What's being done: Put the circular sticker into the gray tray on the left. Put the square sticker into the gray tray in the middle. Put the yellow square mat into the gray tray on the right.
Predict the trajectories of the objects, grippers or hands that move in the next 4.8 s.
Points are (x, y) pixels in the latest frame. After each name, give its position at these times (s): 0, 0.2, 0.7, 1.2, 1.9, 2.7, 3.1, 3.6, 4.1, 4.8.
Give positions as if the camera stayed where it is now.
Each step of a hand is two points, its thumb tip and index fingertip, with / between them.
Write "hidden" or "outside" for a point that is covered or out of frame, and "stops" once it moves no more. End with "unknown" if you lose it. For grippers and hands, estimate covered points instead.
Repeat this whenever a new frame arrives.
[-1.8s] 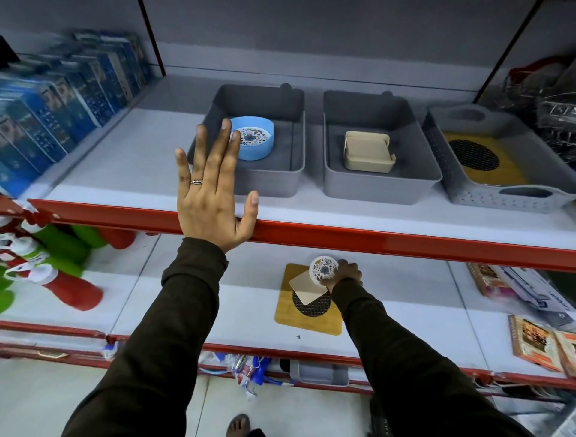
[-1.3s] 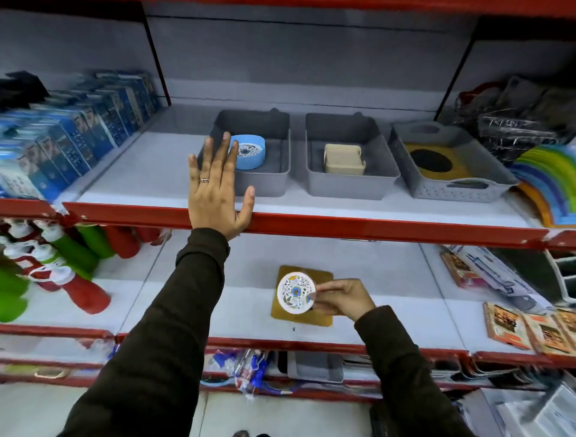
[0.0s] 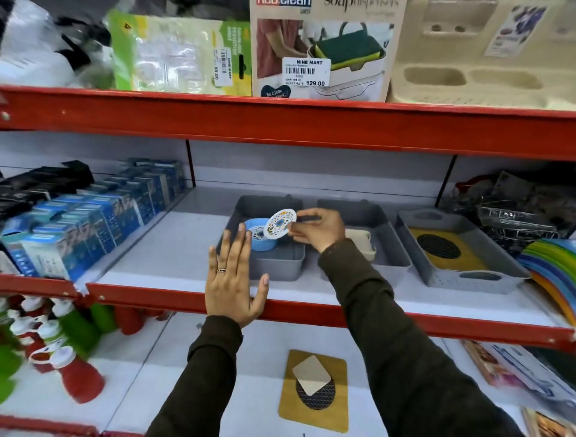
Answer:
round white patterned sticker: (280, 223) (268, 227) (264, 231) stops
beige square sticker: (311, 375) (311, 375) (311, 375) (311, 373) (311, 385) (362, 285) (373, 227) (354, 240) stops
left hand: (263, 269)/(240, 230) (264, 270)/(242, 231) (265, 269)/(244, 229) (265, 268)/(243, 230) (264, 268)/(244, 229) (264, 272)/(246, 231) (263, 273)/(246, 231) (263, 273)/(247, 232) (282, 309)/(286, 279) (286, 395)/(281, 400)
right hand: (290, 231)/(295, 222) (278, 224)/(278, 223) (312, 264)/(310, 262) (311, 380)/(323, 375) (324, 386)/(324, 381) (400, 305)/(395, 288) (386, 232)/(390, 227) (366, 234)/(376, 231) (360, 310)/(359, 317) (339, 414)/(347, 412)

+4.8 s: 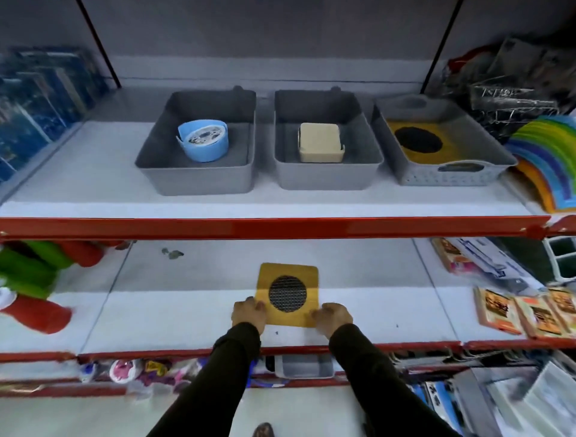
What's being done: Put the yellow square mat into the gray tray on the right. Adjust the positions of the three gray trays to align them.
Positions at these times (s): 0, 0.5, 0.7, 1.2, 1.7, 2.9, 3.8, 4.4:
yellow square mat with black mesh center: (288, 294) (317, 313) (343, 326) (460, 261) (468, 121) (434, 147) (429, 149) (429, 149)
left hand: (258, 303)/(254, 308) (281, 342)/(282, 334) (298, 352)/(302, 344) (392, 297)/(387, 278) (453, 143)/(427, 138) (432, 119)/(410, 112) (193, 138)/(204, 125) (192, 100)/(194, 118)
right hand: (309, 313)/(318, 310) (348, 347)/(353, 332) (383, 368)/(390, 351) (570, 345)/(552, 305) (545, 135)/(542, 129) (479, 116)/(484, 109) (226, 126)/(212, 115) (212, 97)/(205, 105)

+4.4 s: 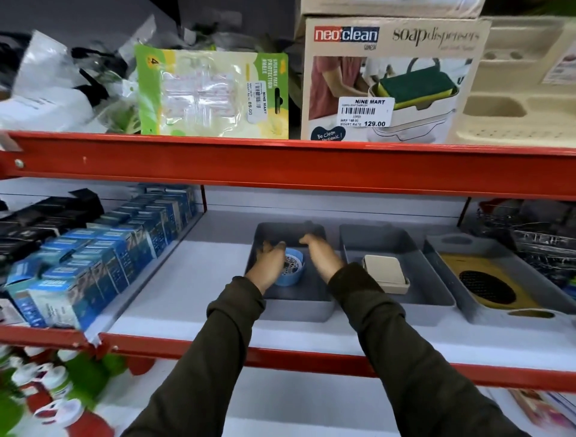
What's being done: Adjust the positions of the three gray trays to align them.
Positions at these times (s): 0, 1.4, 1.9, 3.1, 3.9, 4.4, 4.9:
round white patterned sticker: (289, 265) (308, 273) stops
beige square sticker: (384, 269) (384, 269) (391, 274) (412, 283) stops
yellow square mat with black mesh center: (487, 287) (487, 287) (487, 287) (492, 286) (489, 273) (494, 273) (499, 298)
round blue holder: (288, 269) (307, 277) stops
square beige holder: (386, 278) (390, 273) (397, 281) (412, 291) stops
left hand: (287, 242)/(279, 249) (388, 280)/(381, 285) (386, 257)/(385, 269) (525, 275)/(507, 292) (526, 277)/(518, 308) (529, 274)/(521, 307) (453, 288)/(432, 284)
right hand: (305, 241)/(295, 244) (402, 288)/(391, 284) (405, 255)/(401, 263) (531, 279)/(522, 293) (546, 292)/(533, 294) (541, 282)/(538, 301) (544, 300)/(526, 310)

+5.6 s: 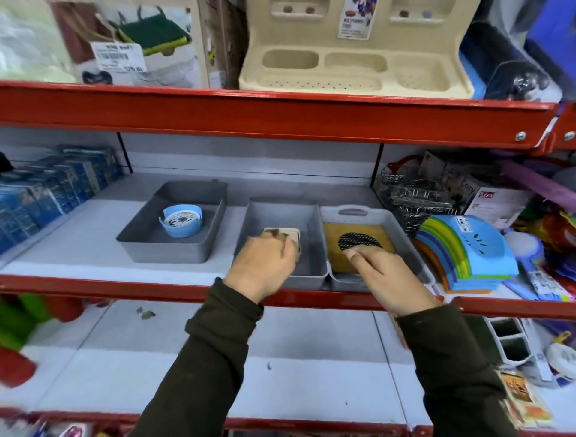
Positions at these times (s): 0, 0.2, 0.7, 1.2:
gray plastic tray: (177, 222) (176, 221) (192, 239) (192, 241)
left hand: (289, 234)/(284, 252) (204, 239)/(196, 237) (211, 280)/(210, 268) (207, 290)/(212, 279)
right hand: (351, 252)/(342, 255) (293, 263)/(283, 259) (270, 284)/(266, 273) (257, 288)/(257, 268)

